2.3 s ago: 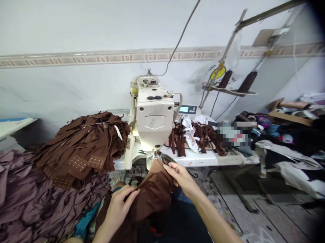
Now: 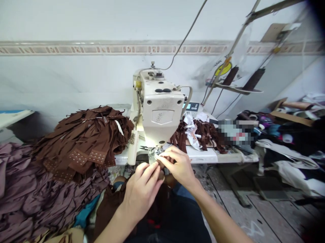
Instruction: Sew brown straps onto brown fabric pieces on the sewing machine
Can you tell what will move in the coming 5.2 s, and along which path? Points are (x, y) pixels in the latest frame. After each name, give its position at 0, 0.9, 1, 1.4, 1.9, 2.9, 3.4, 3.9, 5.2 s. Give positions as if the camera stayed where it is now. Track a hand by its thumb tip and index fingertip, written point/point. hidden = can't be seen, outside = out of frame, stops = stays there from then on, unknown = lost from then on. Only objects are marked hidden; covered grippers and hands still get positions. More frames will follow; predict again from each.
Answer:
brown fabric piece: (162, 192) (167, 193) (168, 190) (166, 190) (161, 182) (151, 188) stops
brown fabric piece: hidden hidden hidden hidden hidden (122, 211) (137, 229) (135, 242) (160, 229)
left hand: (158, 178)/(161, 167) (162, 178)/(164, 166) (163, 176)/(164, 165) (165, 172)/(165, 158) (145, 176)/(150, 167) (129, 217)/(130, 219) (137, 224)/(140, 223) (134, 206)/(133, 209) (149, 206)/(153, 207)
right hand: (159, 156)/(159, 159) (169, 165)/(163, 157) (169, 164)/(165, 158) (167, 162)/(160, 163) (172, 165)/(172, 171) (162, 202)/(163, 205) (142, 228)/(144, 220) outside (158, 203)/(167, 206)

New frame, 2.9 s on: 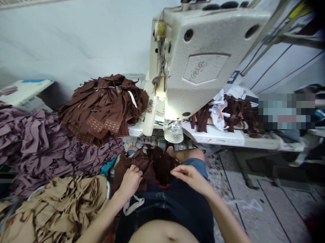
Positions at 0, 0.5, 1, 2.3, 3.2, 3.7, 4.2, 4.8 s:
brown fabric piece: (135, 172) (147, 186) (146, 195) (169, 192) (173, 186) (171, 192) (172, 186) (174, 182)
left hand: (141, 177)/(142, 179) (147, 183)/(150, 183) (145, 170)/(144, 172) (159, 173)/(163, 174) (182, 171)/(184, 174) (179, 178)/(180, 177) (183, 172)/(183, 175) (179, 166)/(180, 169)
right hand: (173, 172)/(173, 174) (151, 187)/(154, 181) (162, 203)/(169, 202) (170, 173)/(178, 176) (187, 166)/(184, 167) (180, 173)/(179, 176) (183, 163)/(181, 169) (178, 159)/(181, 165)

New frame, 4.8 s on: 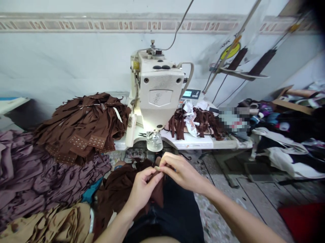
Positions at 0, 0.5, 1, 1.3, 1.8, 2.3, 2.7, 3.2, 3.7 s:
brown fabric piece: (158, 189) (159, 179) (160, 173) (161, 172) (155, 160) (161, 170) (157, 188) (154, 209) (156, 177)
left hand: (161, 173)/(163, 177) (161, 161)/(161, 148) (164, 156)/(160, 143) (164, 155)/(161, 141) (145, 163)/(147, 163) (157, 174)/(158, 173) (157, 174)/(159, 178) (167, 186)/(167, 187) (151, 159)/(158, 154)
right hand: (159, 166)/(163, 172) (155, 140)/(158, 144) (164, 144)/(163, 153) (164, 145)/(166, 155) (168, 143)/(171, 150) (180, 151)/(181, 156) (182, 165)/(182, 169) (159, 178)/(162, 180) (160, 147)/(163, 149)

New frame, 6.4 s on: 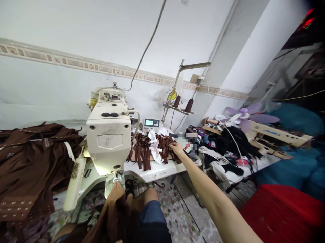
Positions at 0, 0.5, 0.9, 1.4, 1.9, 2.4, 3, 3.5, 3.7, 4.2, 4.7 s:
brown fabric piece: (114, 216) (109, 222) (109, 222) (109, 222) outside outside (110, 241) outside outside outside outside
short brown strap: (170, 146) (175, 132) (165, 157) (137, 227) outside (119, 191) (125, 198) (124, 193) (123, 194) (127, 190) (124, 197)
left hand: (131, 210)/(128, 194) (131, 198)/(130, 187) unknown
right hand: (167, 143)/(168, 142) (173, 128)/(172, 128) (152, 227)/(153, 233) (134, 213)/(139, 215) outside (115, 185)/(121, 190) (126, 203)/(123, 211) (127, 200)/(124, 206) (125, 197)/(124, 202) (132, 190)/(133, 195) (123, 206)/(134, 201)

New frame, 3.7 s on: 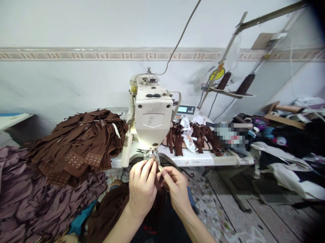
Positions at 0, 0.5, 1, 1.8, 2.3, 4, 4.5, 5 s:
brown fabric piece: (158, 199) (158, 195) (154, 194) (145, 212) (157, 201) (160, 222) (163, 221) (167, 220)
short brown strap: (159, 167) (162, 165) (161, 170) (158, 168) (156, 155) hidden hidden hidden
left hand: (153, 172)/(157, 162) (149, 175)/(158, 164) (150, 172)/(150, 177) (155, 177)/(158, 184) (156, 177)/(158, 165) (146, 205)/(144, 210) unknown
right hand: (162, 170)/(160, 174) (168, 166)/(167, 171) (162, 176)/(170, 176) (159, 157)/(161, 160) (157, 147)/(155, 147) (190, 208)/(186, 182) outside/(170, 213) (166, 201)/(157, 194)

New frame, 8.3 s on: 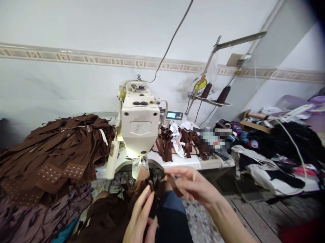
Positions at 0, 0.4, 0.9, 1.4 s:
brown fabric piece: (142, 196) (142, 202) (144, 207) (143, 208)
short brown strap: (173, 184) (164, 198) (157, 208) (146, 238)
left hand: (149, 218)/(153, 197) (161, 220)/(165, 221) (142, 196)/(150, 181) (144, 186)/(145, 177)
right hand: (175, 182)/(165, 173) (161, 190)/(170, 197) (155, 206)/(160, 213) (141, 234)/(147, 242)

